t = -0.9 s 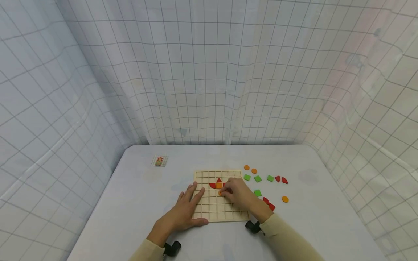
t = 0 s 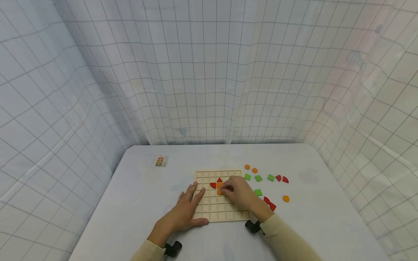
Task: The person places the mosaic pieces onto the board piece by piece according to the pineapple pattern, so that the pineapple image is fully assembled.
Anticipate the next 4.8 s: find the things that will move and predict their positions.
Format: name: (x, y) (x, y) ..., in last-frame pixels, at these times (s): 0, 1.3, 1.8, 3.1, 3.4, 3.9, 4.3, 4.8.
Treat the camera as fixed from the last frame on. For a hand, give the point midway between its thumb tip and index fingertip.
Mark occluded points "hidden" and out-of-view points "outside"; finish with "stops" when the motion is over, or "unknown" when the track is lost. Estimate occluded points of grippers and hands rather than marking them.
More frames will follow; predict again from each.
red quarter-circle mosaic piece: (266, 199) (266, 199) (266, 201) (257, 195) (250, 193) (237, 191) (230, 192) (227, 191)
right hand: (214, 191) (258, 201) (258, 203) (250, 197) (242, 195) (229, 194) (223, 193) (221, 193)

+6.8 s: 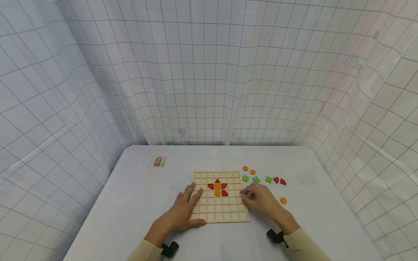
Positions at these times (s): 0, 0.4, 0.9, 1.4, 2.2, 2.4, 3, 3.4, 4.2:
red quarter-circle mosaic piece: (270, 207) (270, 207) (270, 207) (270, 207) (266, 206) (264, 203) (247, 198) (232, 194) (211, 191)
right hand: (235, 197) (245, 199) (256, 206) (259, 209) (256, 207) (253, 204) (239, 199) (225, 193) (206, 189)

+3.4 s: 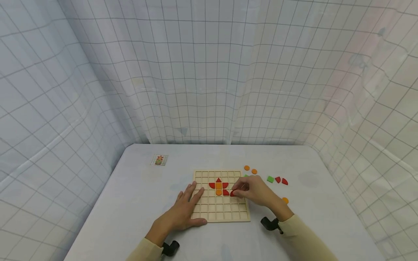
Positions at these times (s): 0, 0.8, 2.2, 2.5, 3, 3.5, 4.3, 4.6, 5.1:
red quarter-circle mosaic piece: (233, 194) (213, 191) stops
right hand: (226, 193) (207, 188) (204, 195) (205, 196) (213, 190) (226, 184) (240, 179) stops

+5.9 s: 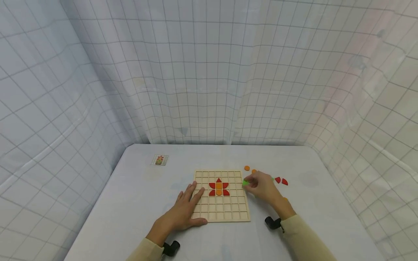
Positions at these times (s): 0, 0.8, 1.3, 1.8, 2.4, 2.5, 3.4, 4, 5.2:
green square mosaic piece: (246, 183) (231, 196) (223, 200) (219, 200) stops
right hand: (238, 185) (223, 197) (216, 201) (212, 202) (211, 201) (211, 201) (242, 179) (247, 171) (245, 175)

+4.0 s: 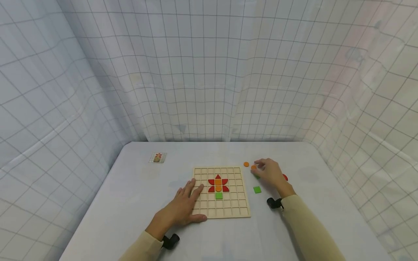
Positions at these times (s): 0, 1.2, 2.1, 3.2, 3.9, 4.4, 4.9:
orange round mosaic piece: (254, 167) (253, 171) (238, 186) (227, 196) stops
right hand: (246, 167) (244, 171) (229, 187) (221, 197) (218, 197) (225, 185) (235, 166)

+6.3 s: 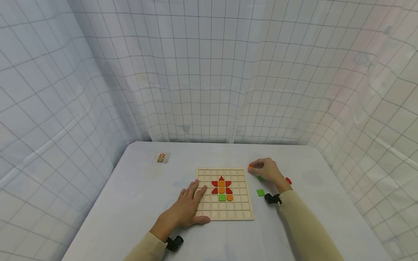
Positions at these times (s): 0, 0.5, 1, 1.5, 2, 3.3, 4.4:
orange round mosaic piece: (250, 168) (250, 170) (242, 174) (230, 187) (219, 197) (214, 198) (215, 198)
right hand: (242, 168) (241, 170) (233, 176) (222, 188) (211, 198) (208, 200) (259, 191)

